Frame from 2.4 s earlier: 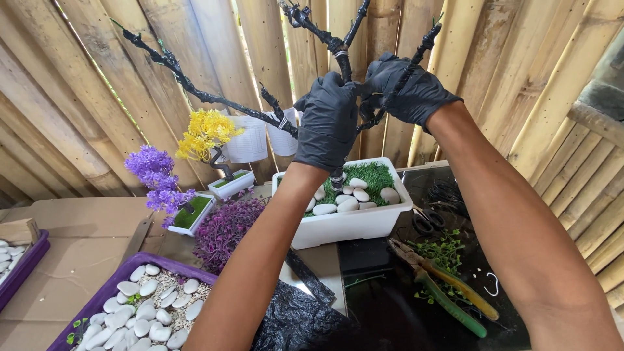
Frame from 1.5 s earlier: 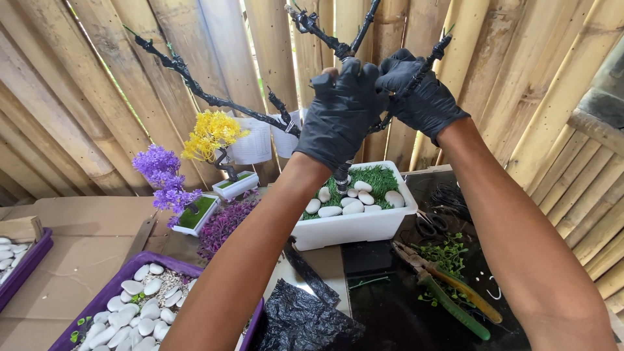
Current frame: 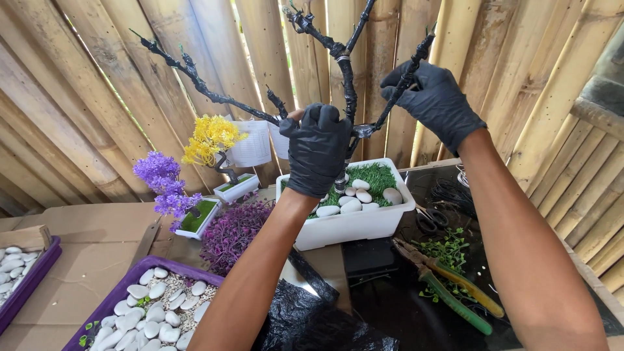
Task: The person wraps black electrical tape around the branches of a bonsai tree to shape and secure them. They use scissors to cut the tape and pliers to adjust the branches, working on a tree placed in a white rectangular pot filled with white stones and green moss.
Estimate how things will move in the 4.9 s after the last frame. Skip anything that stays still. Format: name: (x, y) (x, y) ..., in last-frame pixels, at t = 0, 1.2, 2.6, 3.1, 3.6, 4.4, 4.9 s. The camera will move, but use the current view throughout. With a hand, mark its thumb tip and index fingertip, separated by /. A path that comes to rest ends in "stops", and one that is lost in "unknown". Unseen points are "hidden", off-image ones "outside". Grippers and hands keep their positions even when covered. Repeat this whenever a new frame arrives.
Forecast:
black-wrapped bonsai tree: (350, 115) (349, 133) (351, 112) (340, 114) (342, 116) (347, 120) (349, 118)
strip of black tape: (364, 130) (372, 137) (366, 108) (374, 109) (377, 113) (382, 128) (365, 129)
left hand: (332, 125)/(336, 123) (351, 166)/(349, 155) (356, 132)/(355, 117) (358, 86)/(363, 68) (363, 91)/(365, 62) (353, 134)/(354, 122) (353, 142)/(351, 120)
right hand: (383, 93)/(384, 82) (368, 145)/(371, 144) (361, 106)/(361, 101) (366, 108)/(354, 101) (361, 102)/(359, 57) (367, 138)/(372, 127) (350, 124)/(355, 135)

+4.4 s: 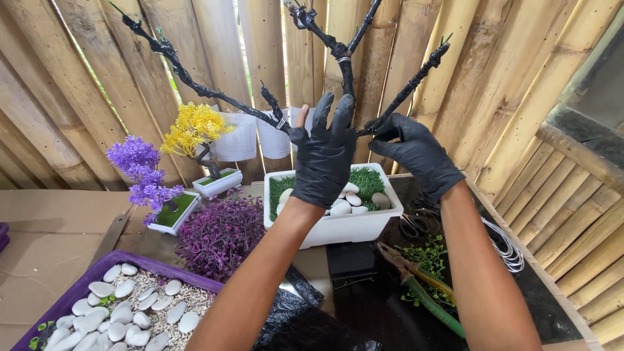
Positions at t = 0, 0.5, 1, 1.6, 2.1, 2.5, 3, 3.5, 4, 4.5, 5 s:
black-wrapped bonsai tree: (347, 121) (348, 118) (346, 126) (346, 126) (344, 136) (347, 127) (348, 126) (349, 121) (354, 113) stops
strip of black tape: (380, 132) (362, 131) (362, 140) (358, 138) (359, 143) (362, 141) (367, 153) (366, 149) (363, 127) (365, 133) (360, 127)
left hand: (352, 135)/(354, 123) (351, 143)/(351, 120) (353, 156)/(353, 136) (357, 164)/(354, 145) (346, 172)/(335, 149) (342, 141)/(335, 116) (349, 137)/(349, 120) (348, 142)/(348, 112) (348, 142)/(344, 109) (351, 134)/(343, 108) (351, 131)/(341, 114)
right hand: (366, 140)/(371, 130) (348, 125)/(351, 137) (355, 144)/(353, 138) (349, 141)/(352, 142) (352, 145)/(356, 155) (356, 147)/(356, 155) (357, 151)/(356, 152) (354, 148)/(354, 149) (346, 131)/(347, 125) (351, 128)/(359, 123) (350, 136)/(355, 124)

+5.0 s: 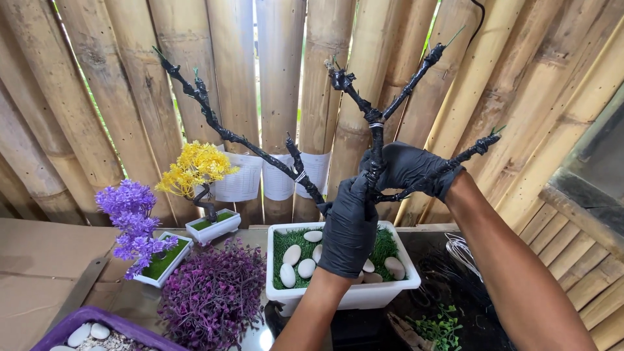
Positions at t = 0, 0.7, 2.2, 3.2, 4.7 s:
black-wrapped bonsai tree: (374, 174) (371, 180) (369, 183) stops
strip of black tape: (374, 181) (369, 188) (376, 194) (372, 200) (367, 208)
left hand: (371, 192)/(363, 174) (381, 203)/(365, 178) (367, 198)/(358, 180) (381, 210)/(363, 178) (365, 205)/(362, 168)
right hand: (364, 190)/(369, 177) (363, 192)/(358, 170) (367, 197)/(372, 175) (369, 200)/(363, 195) (373, 210)/(364, 213)

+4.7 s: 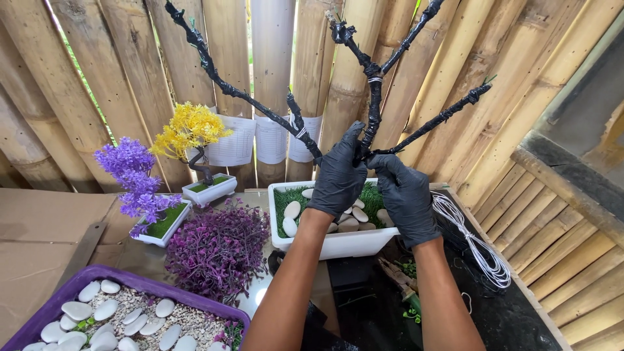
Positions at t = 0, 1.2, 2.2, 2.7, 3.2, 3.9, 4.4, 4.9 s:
strip of black tape: (371, 159) (370, 161) (375, 161) (378, 162) (390, 172) (382, 161) (386, 169) (377, 163)
left hand: (364, 161)/(362, 125) (366, 159)/(367, 123) (370, 155)/(370, 128) (374, 154)/(372, 135) (372, 152)/(371, 138) (372, 151)/(368, 132) (374, 151)/(370, 135) (375, 151)/(372, 139)
right hand: (376, 161)/(368, 163) (372, 161)/(374, 174) (373, 164)/(374, 176) (371, 164)/(371, 175) (370, 172)/(378, 160) (376, 158)/(373, 164) (366, 166)/(376, 154) (365, 160)/(368, 165)

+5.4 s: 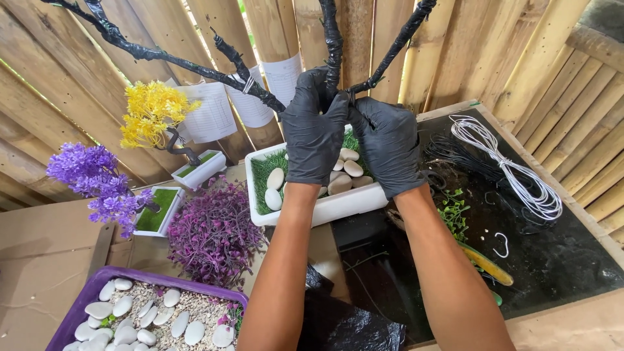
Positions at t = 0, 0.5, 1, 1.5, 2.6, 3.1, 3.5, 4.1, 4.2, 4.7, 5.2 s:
strip of black tape: (351, 100) (350, 109) (354, 119) (354, 119) (348, 123) (350, 107) (354, 101) (355, 104) (355, 107) (351, 103) (354, 100)
right hand: (336, 106)/(342, 119) (336, 106)/(343, 126) (337, 103)/(343, 118) (353, 102)/(349, 114) (350, 102)/(342, 115) (349, 98)/(348, 114) (348, 96)/(350, 114) (349, 106)/(349, 114) (356, 99)/(346, 111) (350, 105)/(347, 104) (346, 96)/(350, 109)

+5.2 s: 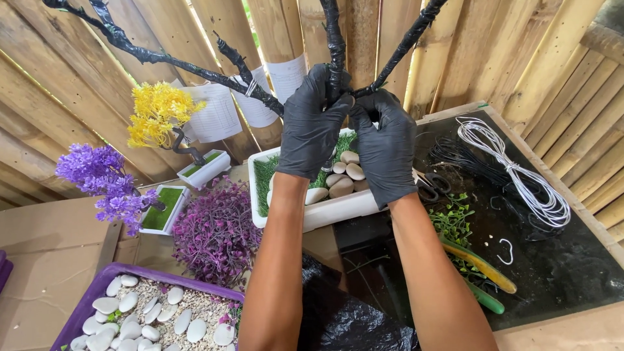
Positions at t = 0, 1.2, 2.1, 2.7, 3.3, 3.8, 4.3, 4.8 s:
right hand: (349, 98)/(352, 111) (353, 97)/(357, 106) (355, 116)/(364, 96) (350, 101)/(356, 102) (367, 106)/(361, 113) stops

